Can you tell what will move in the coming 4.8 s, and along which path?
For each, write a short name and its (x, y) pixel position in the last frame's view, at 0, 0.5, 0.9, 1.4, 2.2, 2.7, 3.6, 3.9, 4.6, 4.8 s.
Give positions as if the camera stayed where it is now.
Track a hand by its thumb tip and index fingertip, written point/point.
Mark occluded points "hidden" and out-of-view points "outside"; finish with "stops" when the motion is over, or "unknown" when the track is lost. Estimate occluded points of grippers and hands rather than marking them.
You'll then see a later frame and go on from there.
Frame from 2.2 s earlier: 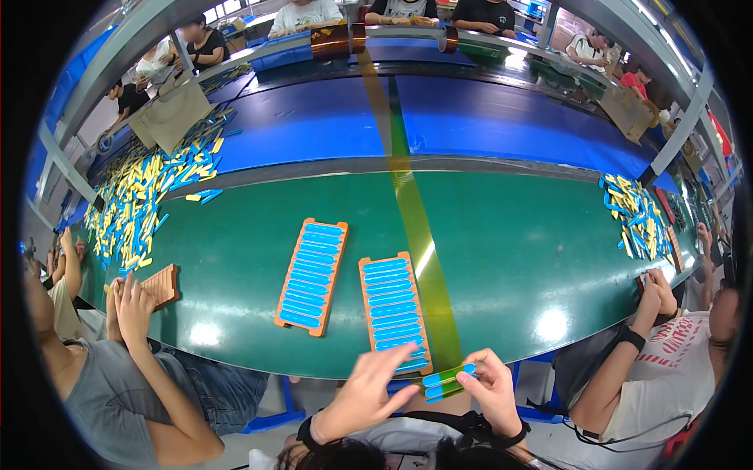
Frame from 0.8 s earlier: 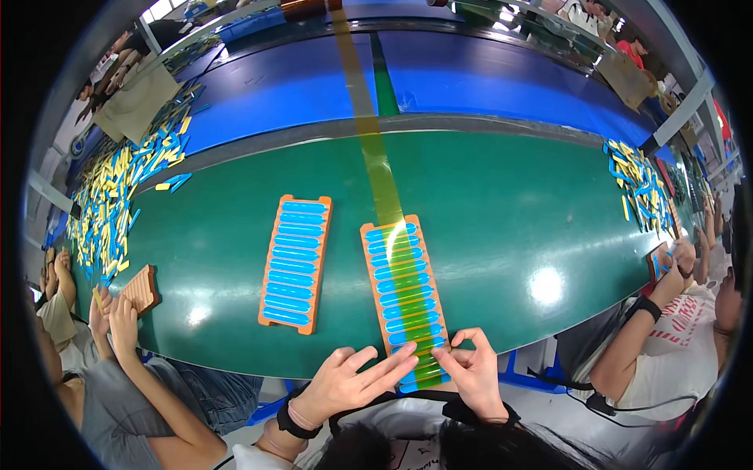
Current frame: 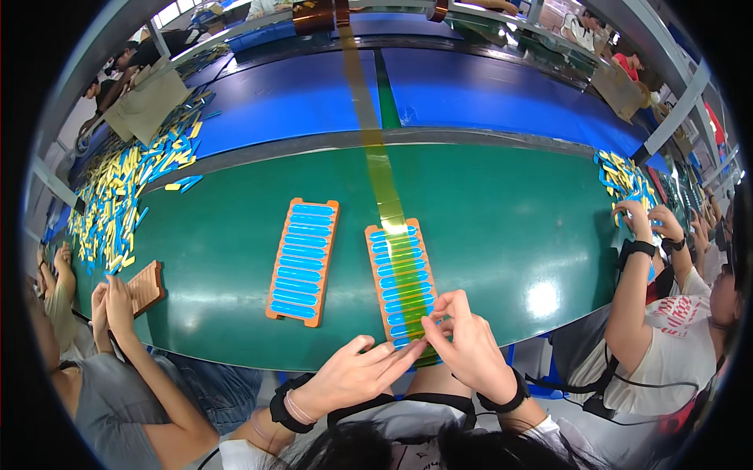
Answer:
orange grooved tray: (402, 288) (402, 288) (402, 288) (402, 288) (426, 303) (547, 181) (557, 171) stops
orange grooved tray: (302, 261) (302, 261) (302, 261) (302, 261) (302, 261) (302, 261) (361, 283) (368, 282) (400, 312) (403, 309)
amber tape strip with blue pieces: (409, 311) (409, 294) (406, 280) (414, 293) (376, 291) (377, 299) (402, 295) (413, 374) (418, 384) (416, 381)
left hand: (393, 367)/(421, 341) (381, 182)/(348, 160) (379, 156)/(379, 162) (383, 173)/(382, 175) (326, 193)/(354, 201) (297, 321)/(262, 283) (371, 345)/(351, 312) (370, 343)/(348, 308) (398, 391)/(378, 350) (393, 386)/(375, 346)
right hand: (428, 322)/(441, 308) (425, 325)/(437, 311) (412, 324)/(426, 303) (393, 195)/(405, 179) (392, 277)/(407, 220) (526, 192)/(509, 167) (430, 207)/(409, 214) (420, 376)/(414, 371) (433, 375)/(447, 363) (431, 371)/(448, 363)

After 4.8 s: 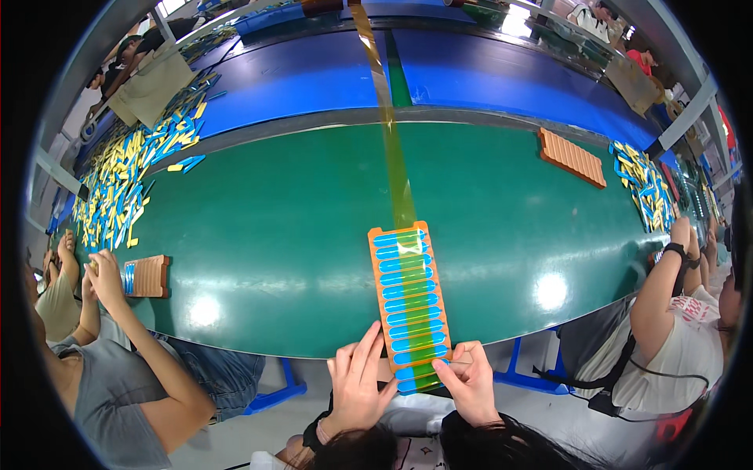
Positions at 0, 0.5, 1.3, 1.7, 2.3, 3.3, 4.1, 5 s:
orange grooved tray: (409, 295) (407, 294) (407, 294) (407, 294) (407, 294) (407, 294) (312, 206) (260, 176)
orange grooved tray: (665, 267) (665, 267) (665, 267) (665, 267) (665, 267) (665, 267) (665, 267) (533, 247)
amber tape strip with blue pieces: (420, 371) (415, 341) (413, 305) (413, 299) (414, 298) (413, 294) (437, 280) (391, 295)
left hand: (396, 376)/(379, 333) (393, 379)/(423, 377) (385, 353)/(406, 324) (384, 215)/(353, 163) (397, 221)/(367, 175) (400, 137)/(417, 153) (293, 202)/(310, 179) (395, 264)/(392, 229)
right hand: (436, 363)/(455, 355) (437, 362)/(456, 355) (428, 342)/(448, 327) (419, 345)/(437, 331) (419, 346)/(438, 330) (431, 217)/(438, 201) (456, 232)/(443, 208) (528, 310)/(583, 263)

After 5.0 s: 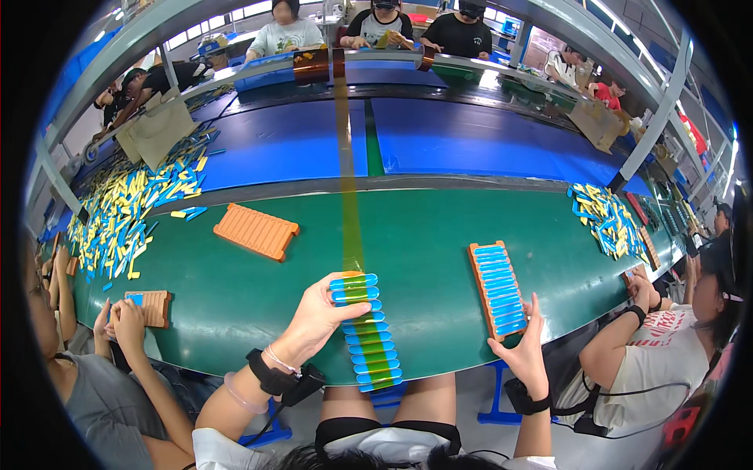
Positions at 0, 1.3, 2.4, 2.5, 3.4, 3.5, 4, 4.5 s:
orange grooved tray: (498, 290) (372, 295) (390, 335) (392, 333) (382, 333) stops
amber tape strip with blue pieces: (367, 331) (415, 405) (407, 400) (406, 396) (394, 350) (395, 346) (393, 338) (400, 337)
left hand: (369, 305)/(367, 278) (406, 409)/(405, 405) (388, 407)/(368, 368) (385, 405)/(365, 367) (382, 404)/(399, 383) (380, 396)/(399, 375) (366, 216)/(375, 222) (374, 233)/(376, 235)
right hand: (493, 344)/(540, 297) (424, 406)/(421, 406) (420, 394)/(437, 383) unknown

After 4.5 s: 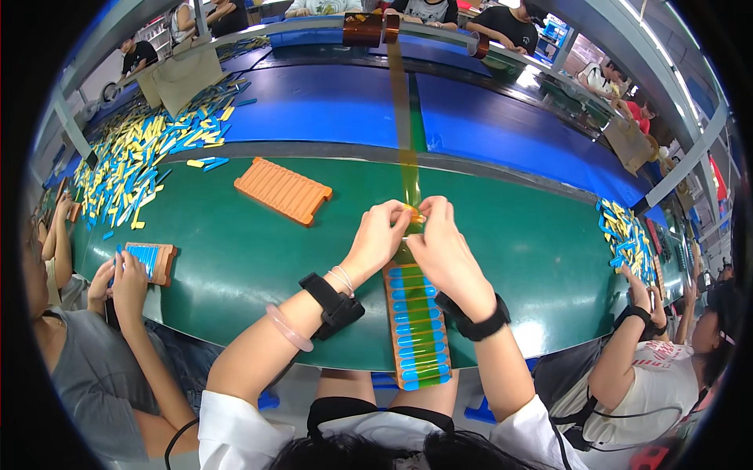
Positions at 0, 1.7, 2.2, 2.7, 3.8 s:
amber tape strip with blue pieces: (419, 323) (375, 317) (408, 335) (417, 339) (411, 369)
left hand: (406, 210)/(405, 213) (368, 265)/(372, 273) (408, 300)/(406, 305) (397, 354)/(397, 351) unknown
right hand: (420, 237)/(430, 209) (427, 248)/(427, 254) (419, 299)/(415, 305) (425, 367)/(425, 364) (420, 370)/(422, 369)

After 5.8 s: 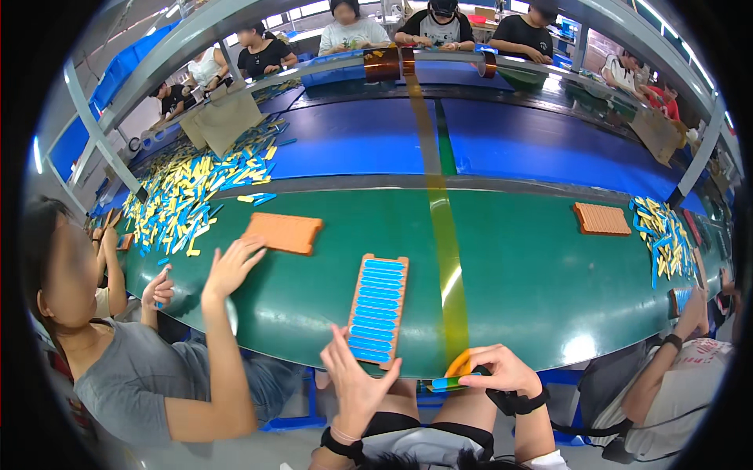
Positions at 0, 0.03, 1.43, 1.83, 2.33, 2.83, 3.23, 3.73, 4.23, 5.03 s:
orange grooved tray: (378, 310) (384, 311) (450, 330) stops
amber tape strip with blue pieces: (456, 381) (456, 382) (453, 397) (451, 396) (452, 387) (450, 346) (452, 339) (450, 331) stops
left hand: (391, 362)/(330, 325) (401, 364)/(338, 328) (433, 404)/(424, 360) (432, 398)/(420, 356) (431, 397)/(456, 394) (424, 392)/(449, 382) (426, 392)/(450, 380) (415, 358)/(430, 318) (439, 205)/(443, 208) (432, 173)/(448, 186)
right hand: (462, 383)/(470, 381) (462, 383)/(470, 381) (469, 391)/(485, 384) (466, 390)/(485, 384) (466, 389)/(486, 384) (466, 376)/(490, 367) (493, 364)/(500, 352) (462, 370)/(473, 356) (452, 361)/(465, 342) (470, 267)/(471, 265)

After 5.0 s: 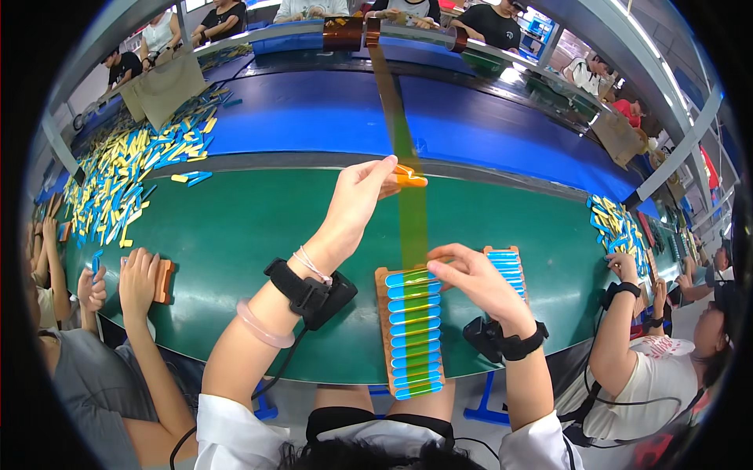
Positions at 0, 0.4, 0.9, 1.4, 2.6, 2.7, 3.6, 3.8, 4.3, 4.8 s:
amber tape strip with blue pieces: (414, 333) (418, 331) (421, 330) (396, 345) (428, 329) (425, 329) (412, 331) stops
left hand: (397, 158)/(412, 174) (412, 269)/(394, 239) (411, 284)/(399, 251) (370, 309)/(372, 281) (441, 389)/(424, 325) (435, 388)/(425, 323) (419, 392)/(411, 324) (422, 387)/(407, 321) (426, 361)/(409, 295) (418, 359)/(411, 296)
right hand: (434, 265)/(432, 260) (438, 266)/(427, 266) (438, 256)/(431, 252) (440, 257)/(437, 257) (413, 260)/(413, 261) (403, 262)/(404, 261) (398, 272)/(395, 266) (398, 262)/(398, 262) (391, 241)/(389, 245) (389, 241)/(388, 243)

